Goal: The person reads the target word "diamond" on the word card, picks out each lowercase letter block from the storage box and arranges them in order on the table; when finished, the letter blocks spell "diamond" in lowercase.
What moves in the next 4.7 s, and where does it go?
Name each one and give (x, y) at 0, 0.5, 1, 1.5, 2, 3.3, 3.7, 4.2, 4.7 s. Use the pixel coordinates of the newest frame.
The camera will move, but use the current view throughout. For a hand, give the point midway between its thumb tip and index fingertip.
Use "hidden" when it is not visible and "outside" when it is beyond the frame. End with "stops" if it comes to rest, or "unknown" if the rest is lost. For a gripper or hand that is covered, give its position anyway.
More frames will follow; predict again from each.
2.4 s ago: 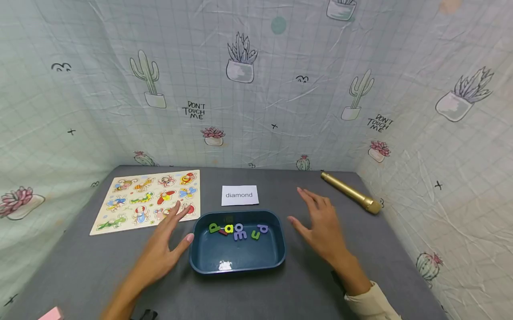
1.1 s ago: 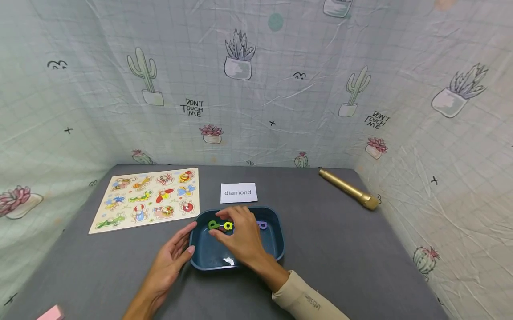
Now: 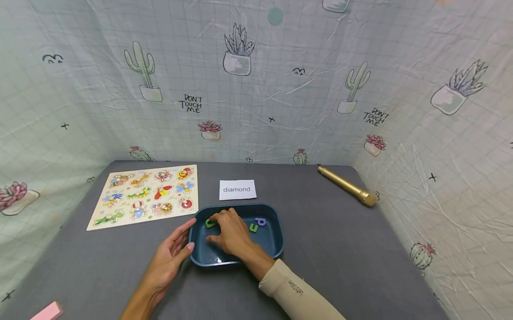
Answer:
green letter d: (210, 223) (208, 236) (209, 240) (208, 235) (236, 229) (288, 220) stops
right hand: (206, 230) (204, 237) (204, 243) (205, 237) (233, 231) (287, 223) (286, 220) (264, 216) (237, 227)

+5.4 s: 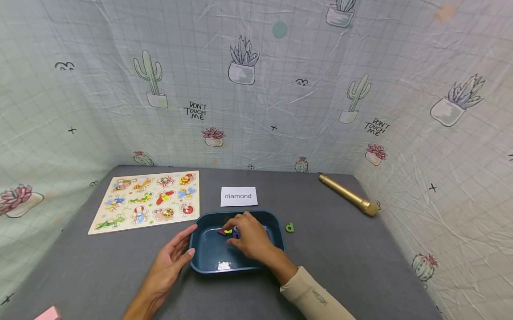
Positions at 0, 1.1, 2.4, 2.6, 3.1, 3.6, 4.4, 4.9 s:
red letter i: (221, 233) (221, 238) (231, 245) (230, 246) (235, 232) (256, 221) (296, 219) (298, 225)
right hand: (223, 237) (218, 242) (226, 247) (226, 248) (232, 233) (252, 223) (294, 219) (296, 226)

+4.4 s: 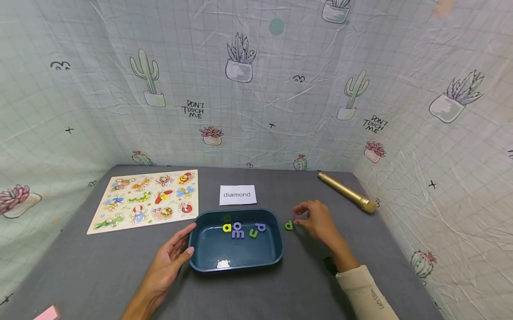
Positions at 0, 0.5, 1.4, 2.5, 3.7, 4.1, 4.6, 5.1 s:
yellow letter a: (227, 228) (227, 228) (227, 228) (227, 228) (227, 229) (229, 240) (227, 240) (224, 231)
right hand: (293, 218) (295, 224) (293, 221) (235, 226) (222, 235) (223, 241) (223, 243) (219, 234)

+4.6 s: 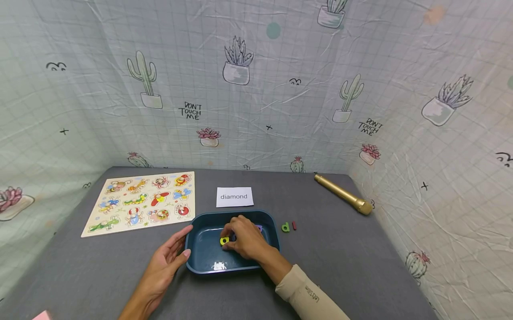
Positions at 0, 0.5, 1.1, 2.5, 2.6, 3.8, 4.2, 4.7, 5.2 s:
yellow letter a: (224, 241) (221, 232) (237, 227) (300, 225) stops
right hand: (220, 244) (216, 235) (234, 230) (297, 226) (298, 226) (293, 218) (269, 219) (240, 232) (225, 234)

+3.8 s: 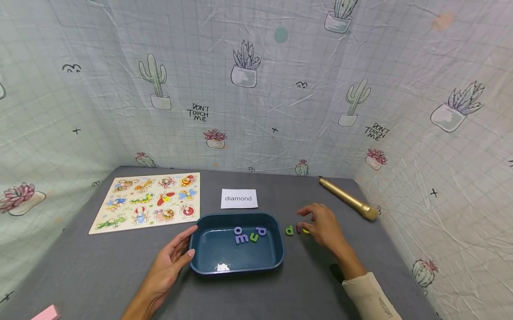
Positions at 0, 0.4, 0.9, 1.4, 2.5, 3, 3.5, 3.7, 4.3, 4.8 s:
purple letter m: (242, 239) (242, 239) (242, 239) hidden (240, 241) (235, 232) (245, 226) (256, 224) (286, 219) (308, 220)
right hand: (297, 221) (273, 221) (244, 233) (230, 235) (235, 243) (231, 234) (241, 228) (252, 226) (283, 221) (305, 223)

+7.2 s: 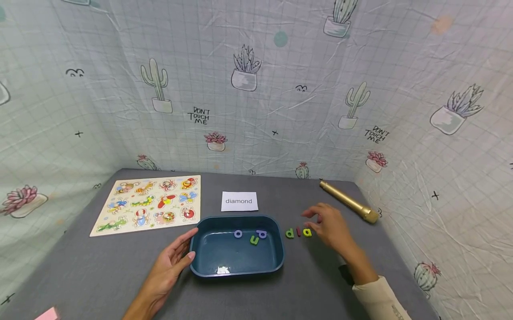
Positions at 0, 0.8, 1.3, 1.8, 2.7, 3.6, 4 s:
right hand: (303, 222) (259, 233) (237, 236) (231, 235) (232, 242) (230, 240) (230, 231)

